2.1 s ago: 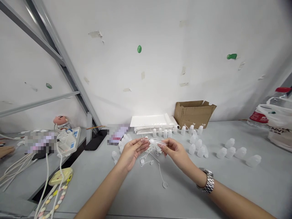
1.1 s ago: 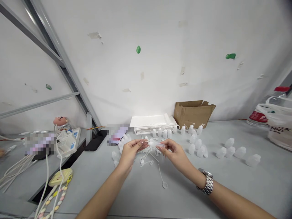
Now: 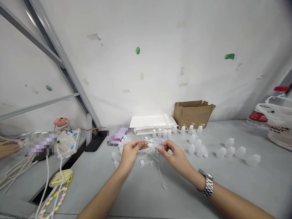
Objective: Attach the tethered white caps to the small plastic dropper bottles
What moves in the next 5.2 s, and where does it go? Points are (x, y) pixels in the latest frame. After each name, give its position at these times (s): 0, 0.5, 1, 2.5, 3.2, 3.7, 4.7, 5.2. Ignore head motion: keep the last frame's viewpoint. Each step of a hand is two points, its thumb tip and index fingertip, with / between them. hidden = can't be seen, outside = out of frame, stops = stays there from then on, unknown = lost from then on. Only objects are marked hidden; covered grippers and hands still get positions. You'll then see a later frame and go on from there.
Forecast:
small translucent dropper bottle: (157, 146) (155, 147) (156, 147) (154, 149) (176, 131) (208, 131) (206, 132) (206, 132)
white tethered cap: (150, 145) (149, 146) (149, 145) (149, 147) (171, 127) (209, 126) (208, 129) (208, 129)
small translucent dropper bottle: (192, 149) (192, 149) (192, 149) (192, 149) (192, 149) (192, 149) (193, 150) (164, 152)
left hand: (145, 141)/(146, 141) (146, 143)/(147, 143) (146, 140)/(146, 144) (150, 142)/(149, 151) (146, 144)/(146, 147) (147, 147)/(146, 148) (147, 149)/(147, 152) (144, 139)/(143, 142)
right hand: (158, 147)/(160, 149) (157, 150)/(159, 152) (158, 148)/(159, 150) (158, 150)/(159, 152) (172, 132)/(174, 131) (208, 131)/(209, 134) (190, 150)/(193, 148) (166, 155)/(166, 154)

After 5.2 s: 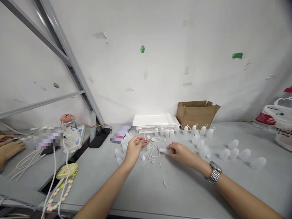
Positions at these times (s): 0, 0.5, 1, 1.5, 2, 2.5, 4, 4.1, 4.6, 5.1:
small translucent dropper bottle: (166, 151) (158, 154) (157, 151) (158, 149) (159, 147) (161, 147) (159, 151) (159, 150) (161, 147) (159, 150)
white tethered cap: (147, 141) (148, 138) (148, 138) (148, 139) (154, 141) (156, 145) (154, 146) (154, 146) (156, 144) (156, 143)
left hand: (147, 137)/(146, 140) (147, 138)/(148, 141) (146, 137)/(146, 141) (148, 138)/(149, 141) (149, 139)/(154, 138) (155, 145)/(157, 142) (153, 142)/(156, 144) (154, 142)/(156, 143) (155, 143)/(158, 141) (155, 144)/(159, 142)
right hand: (168, 154)/(168, 153) (156, 154)/(157, 156) (157, 154)/(158, 156) (159, 150)/(158, 153) (161, 149)/(159, 149) (163, 149)/(162, 146) (160, 154)/(156, 150) (161, 154)/(157, 149) (162, 150)/(161, 147) (158, 149)/(157, 154)

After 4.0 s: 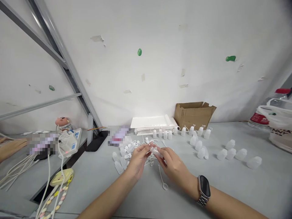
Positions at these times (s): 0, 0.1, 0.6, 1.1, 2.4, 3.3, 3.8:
left hand: (151, 144)/(155, 146) (152, 145)/(155, 145) (153, 145)/(156, 143) (154, 146)/(157, 144) (153, 148)/(159, 147) (154, 149)/(159, 150) (151, 144)/(157, 142)
right hand: (159, 157)/(155, 152) (160, 156)/(156, 151) (160, 152)/(159, 149) (157, 151)/(156, 157) (157, 157)/(158, 164) (158, 152)/(162, 163) (156, 152)/(158, 155)

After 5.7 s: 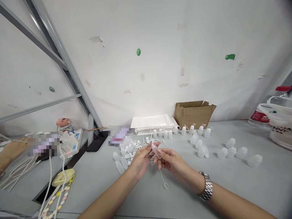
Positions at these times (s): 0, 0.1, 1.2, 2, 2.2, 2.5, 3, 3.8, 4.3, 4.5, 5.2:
small translucent dropper bottle: (156, 151) (157, 152) (158, 152) (165, 141) (159, 147) (158, 152) (156, 152) (159, 152) (158, 152) (158, 153) (159, 149)
white tethered cap: (153, 145) (153, 146) (154, 149) (142, 157) (147, 142) (150, 146) (150, 148) (152, 150) (152, 151) (152, 151) (153, 146)
left hand: (152, 143)/(159, 145) (152, 143)/(158, 144) (152, 143)/(158, 144) (143, 153)/(143, 155) (144, 142)/(143, 143) (148, 143)/(148, 145) (149, 143)/(147, 145) (151, 146)/(151, 144) (152, 148)/(152, 150) (152, 149)/(153, 152) (149, 142)/(154, 145)
right hand: (158, 150)/(155, 158) (159, 149)/(155, 159) (157, 150)/(157, 156) (167, 140)/(167, 148) (160, 149)/(160, 151) (157, 154)/(156, 155) (157, 153)/(155, 158) (161, 155)/(159, 150) (163, 154)/(158, 151) (163, 154)/(158, 151) (163, 144)/(162, 159)

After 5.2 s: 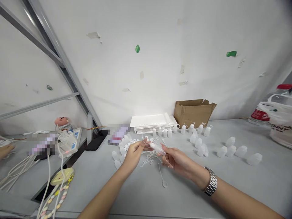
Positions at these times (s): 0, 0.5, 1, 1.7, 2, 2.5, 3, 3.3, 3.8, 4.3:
left hand: (148, 141)/(153, 144) (153, 145)/(154, 143) (153, 146)/(154, 144) (153, 146)/(155, 143) (152, 145)/(152, 141) (150, 144)/(153, 141) (151, 145)/(154, 142) (151, 145)/(152, 145) (154, 149)/(153, 151) (152, 150)/(150, 153)
right hand: (163, 143)/(161, 158) (161, 146)/(161, 159) (157, 151)/(161, 158) (160, 147)/(159, 159) (159, 148)/(156, 154) (157, 152)/(156, 154) (158, 152)/(157, 162) (161, 148)/(159, 149) (161, 150)/(160, 149) (162, 151)/(162, 149)

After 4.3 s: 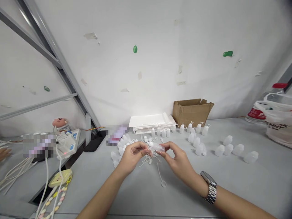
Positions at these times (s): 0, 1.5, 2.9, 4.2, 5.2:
small translucent dropper bottle: (157, 147) (158, 146) (157, 148) (157, 148) (220, 119)
white tethered cap: (151, 145) (151, 142) (150, 145) (150, 145) (219, 116)
left hand: (151, 149)/(149, 152) (139, 137)/(143, 136) (143, 141)/(145, 140) (145, 141)/(147, 141) (149, 144)/(148, 137)
right hand: (160, 150)/(161, 148) (160, 150)/(162, 149) (159, 153)/(160, 151) (159, 151)/(160, 151) (212, 120)/(217, 124)

